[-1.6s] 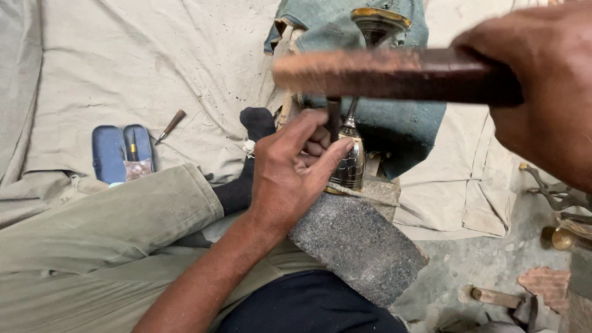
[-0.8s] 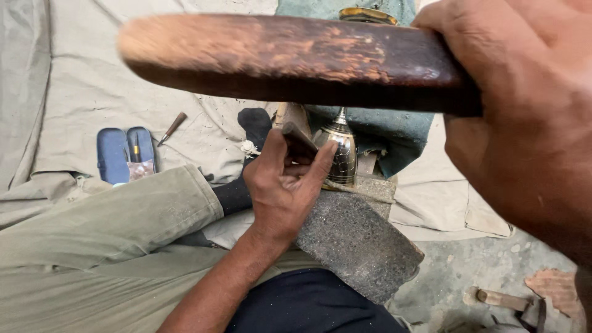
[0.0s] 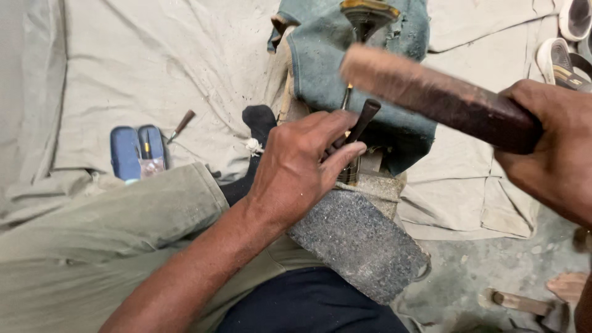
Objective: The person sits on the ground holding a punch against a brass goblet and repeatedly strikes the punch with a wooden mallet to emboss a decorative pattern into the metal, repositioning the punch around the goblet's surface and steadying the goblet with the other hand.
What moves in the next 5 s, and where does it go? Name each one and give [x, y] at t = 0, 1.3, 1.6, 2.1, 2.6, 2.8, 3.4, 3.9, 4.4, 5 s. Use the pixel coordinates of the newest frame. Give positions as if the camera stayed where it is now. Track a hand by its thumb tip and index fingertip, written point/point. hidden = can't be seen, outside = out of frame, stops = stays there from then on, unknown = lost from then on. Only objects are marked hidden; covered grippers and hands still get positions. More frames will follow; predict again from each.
dark wooden mallet stick: [444, 98] [528, 209] [454, 106] [280, 97] [409, 68] [495, 57] [490, 116] [517, 191] [371, 89] [346, 99]
dark steel punch: [361, 125] [338, 126] [302, 146] [305, 154] [331, 134] [346, 133] [380, 136] [408, 156] [341, 197] [360, 167]
left hand: [361, 153]/[355, 119] [357, 154]/[359, 124] [332, 152]/[310, 153] [331, 156]/[312, 153] [350, 155]/[333, 144] [356, 157]/[341, 131] [369, 160]/[370, 132] [377, 174]/[389, 152] [308, 201]/[329, 181] [313, 183]/[324, 160]
right hand: [484, 135]/[491, 113] [463, 184]/[488, 185] [488, 153]/[501, 129] [463, 113]/[435, 72] [491, 107]/[480, 79] [507, 125]/[508, 104] [479, 165]/[493, 149] [444, 197]/[458, 194] [359, 160]/[374, 127] [344, 159]/[367, 137]

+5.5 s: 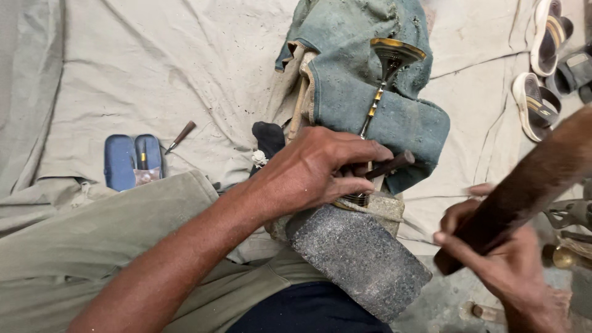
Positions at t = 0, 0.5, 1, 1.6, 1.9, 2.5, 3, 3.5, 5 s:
dark wooden mallet stick: [520, 192] [499, 209] [495, 189] [405, 86] [378, 120] [512, 101] [469, 205] [523, 236] [547, 208]
dark steel punch: [388, 166] [400, 178] [381, 165] [318, 152] [330, 162] [372, 153] [404, 185] [410, 177] [330, 155]
left hand: [370, 195]/[386, 158] [375, 202]/[406, 170] [372, 183]/[383, 150] [344, 169]/[325, 168] [352, 174]/[333, 166] [370, 182]/[365, 147] [377, 204]/[396, 179] [383, 193]/[410, 173] [354, 171]/[335, 161]
right hand: [439, 234]/[458, 213] [475, 244]/[485, 231] [495, 237]/[509, 233] [498, 108]/[472, 72] [469, 118]/[437, 92] [507, 174]/[504, 136] [475, 219]/[490, 214] [474, 231]/[502, 211] [495, 172]/[508, 157]

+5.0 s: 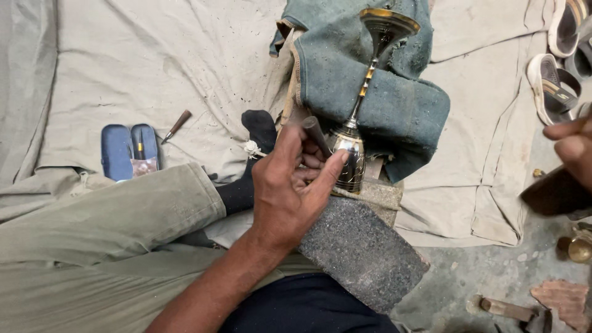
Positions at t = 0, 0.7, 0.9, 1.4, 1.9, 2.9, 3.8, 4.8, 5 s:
dark wooden mallet stick: [557, 192] [435, 56] [542, 76] [525, 192] [461, 186] [509, 180] [405, 116] [443, 138] [472, 145]
dark steel punch: [317, 137] [341, 137] [356, 141] [403, 162] [409, 160] [394, 153] [313, 152] [368, 149] [392, 144]
left hand: [343, 154]/[322, 143] [352, 160]/[336, 133] [360, 163]/[352, 129] [375, 183]/[394, 156] [379, 175]/[405, 149] [368, 170]/[389, 145] [345, 160]/[318, 159] [371, 166]/[368, 138] [378, 170]/[384, 140]
right hand: [500, 154]/[514, 138] [445, 95]/[437, 53] [491, 141]/[483, 120] [466, 194]/[480, 188] [419, 215]/[429, 205] [459, 192]/[475, 179] [506, 141]/[505, 110] [478, 163]/[486, 140] [472, 184]/[478, 167]

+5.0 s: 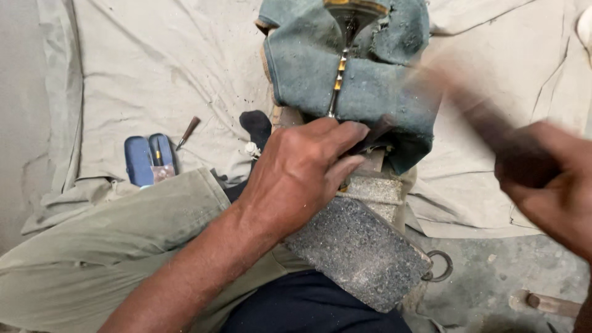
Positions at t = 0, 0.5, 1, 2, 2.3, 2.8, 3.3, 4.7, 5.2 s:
dark wooden mallet stick: [486, 125] [549, 134] [478, 42] [519, 140] [449, 198] [440, 217] [465, 239] [525, 199] [478, 207]
dark steel punch: [372, 135] [319, 120] [320, 124] [397, 142] [404, 178] [404, 193] [403, 201] [382, 127] [406, 179]
left hand: [360, 163]/[362, 131] [337, 149]/[322, 119] [334, 148]/[315, 117] [374, 158]/[396, 138] [400, 165]/[398, 174] [404, 175]/[390, 185] [399, 181]/[388, 189] [370, 156]/[386, 122] [387, 163]/[388, 165]
right hand: [489, 169]/[494, 149] [476, 170]/[497, 153] [483, 93]/[488, 66] [441, 185]/[456, 179] [416, 195]/[431, 196] [412, 192]/[428, 197] [416, 198]/[425, 201] [516, 166]/[535, 145] [423, 221]/[434, 221]

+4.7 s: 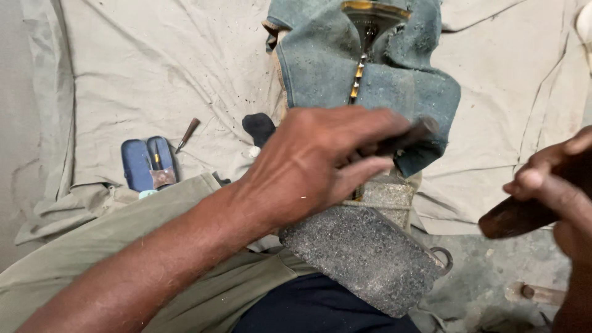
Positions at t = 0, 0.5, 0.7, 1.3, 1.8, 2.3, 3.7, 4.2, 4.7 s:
dark wooden mallet stick: [536, 203] [485, 208] [481, 205] [496, 269] [488, 241] [482, 206] [528, 201] [556, 91] [511, 52]
dark steel punch: [403, 139] [422, 187] [422, 186] [421, 219] [440, 202] [428, 169] [421, 146] [403, 124] [369, 114]
left hand: [391, 168]/[408, 134] [403, 170]/[402, 172] [398, 179]/[422, 171] [417, 198]/[404, 201] [416, 178]/[415, 177] [423, 155]/[423, 161] [392, 151]/[428, 128] [384, 156]/[401, 118] [368, 148]/[368, 107]
right hand: [529, 171]/[547, 150] [430, 222]/[441, 221] [432, 218]/[444, 216] [448, 212]/[462, 215] [443, 198]/[458, 204] [424, 207]/[440, 203] [474, 188]/[488, 188] [496, 158]/[498, 173] [506, 147]/[534, 128]

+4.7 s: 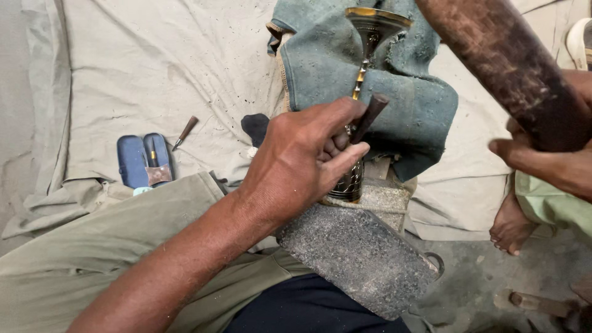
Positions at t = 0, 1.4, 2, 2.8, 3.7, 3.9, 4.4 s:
dark wooden mallet stick: [504, 65] [520, 32] [552, 91] [487, 130] [498, 222] [507, 195] [421, 181]
dark steel punch: [368, 118] [349, 106] [391, 111] [401, 121] [418, 186] [342, 102] [310, 151]
left hand: [366, 152]/[367, 112] [355, 142]/[349, 103] [379, 146]/[393, 102] [384, 154]/[399, 111] [400, 167]/[419, 172] [340, 140]/[358, 92] [324, 197]/[317, 126]
right hand: [498, 156]/[524, 138] [501, 111]/[504, 90] [491, 161]/[514, 147] [491, 179]/[502, 167] [447, 208]/[464, 208] [446, 198]/[458, 193] [394, 201]/[398, 188]

